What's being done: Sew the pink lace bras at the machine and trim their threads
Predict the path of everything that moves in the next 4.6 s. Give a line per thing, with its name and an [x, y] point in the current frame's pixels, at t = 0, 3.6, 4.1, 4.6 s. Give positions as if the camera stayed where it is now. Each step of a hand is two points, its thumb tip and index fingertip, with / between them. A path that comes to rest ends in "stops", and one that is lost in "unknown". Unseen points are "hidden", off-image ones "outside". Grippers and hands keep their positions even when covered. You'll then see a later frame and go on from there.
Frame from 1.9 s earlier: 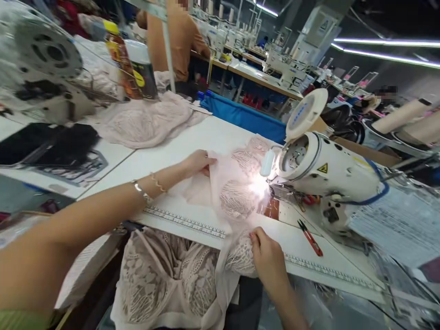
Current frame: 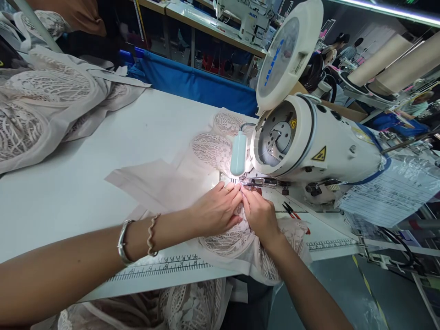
pink lace bra: [250, 240] [245, 209] stops
left hand: [243, 218]/[241, 195] [239, 210]/[233, 201] [242, 210]/[231, 202] [242, 213]/[236, 203]
right hand: [245, 195]/[239, 187] [255, 194]/[241, 186] [259, 206]/[257, 202] [264, 204]/[246, 199]

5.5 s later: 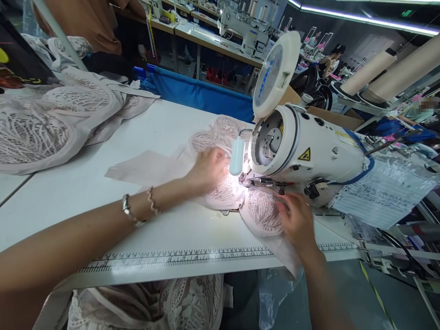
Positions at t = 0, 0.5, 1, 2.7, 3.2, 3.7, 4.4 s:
pink lace bra: [214, 138] [186, 130] [139, 105] hidden outside outside outside
red-handled thread snips: [306, 231] [309, 235] [182, 189] hidden hidden outside outside
left hand: [226, 165]/[226, 164] [172, 98]/[178, 108] [113, 85]/[122, 74] unknown
right hand: [278, 201]/[274, 194] [313, 235]/[310, 236] [190, 167]/[186, 183] unknown

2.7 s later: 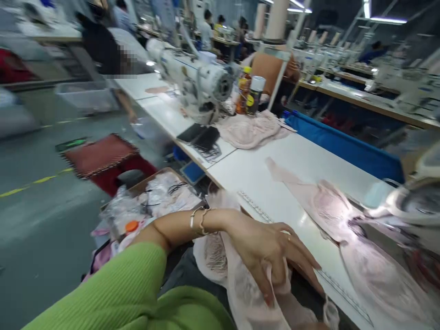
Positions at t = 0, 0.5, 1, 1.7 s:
pink lace bra: [241, 282] [242, 313] outside outside
left hand: [273, 302]/[254, 283] [263, 270]/[254, 268] [280, 267]/[256, 266] [279, 269]/[254, 268]

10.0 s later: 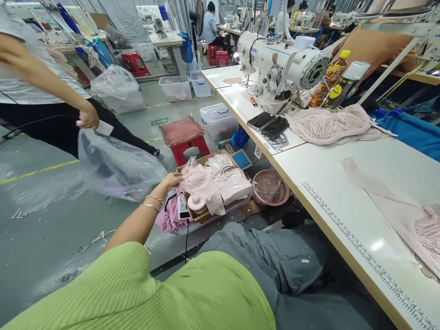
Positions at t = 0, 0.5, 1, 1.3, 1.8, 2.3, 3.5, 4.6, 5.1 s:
pink lace bra: [416, 225] [416, 225] [437, 298] [430, 304] [424, 304] [419, 299] [408, 303] [385, 293] [368, 273]
left hand: [186, 168]/[185, 170] [314, 151]/[324, 149] outside/[434, 274] [437, 263]/[434, 268] outside outside outside outside outside

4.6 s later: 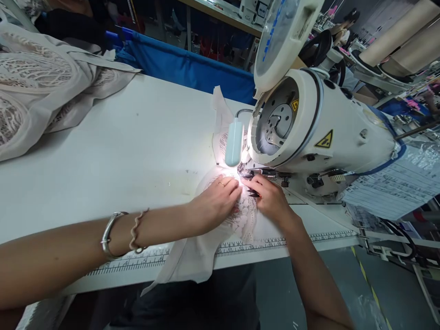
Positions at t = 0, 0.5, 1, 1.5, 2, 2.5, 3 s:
pink lace bra: [235, 209] [223, 209] [216, 201] [218, 198] [207, 171] [205, 166] [204, 166]
red-handled thread snips: [253, 193] [255, 200] [256, 205] stops
left hand: [235, 198]/[239, 195] [234, 193]/[238, 194] [226, 181]/[224, 193] [228, 182]/[223, 194] [229, 182]/[228, 192] [231, 186]/[230, 188] [228, 192]/[238, 196]
right hand: [258, 189]/[241, 182] [258, 189]/[242, 189] [250, 192]/[239, 193] [252, 191]/[238, 192] [253, 190]/[238, 191] [256, 189]/[242, 192] [251, 191]/[242, 195]

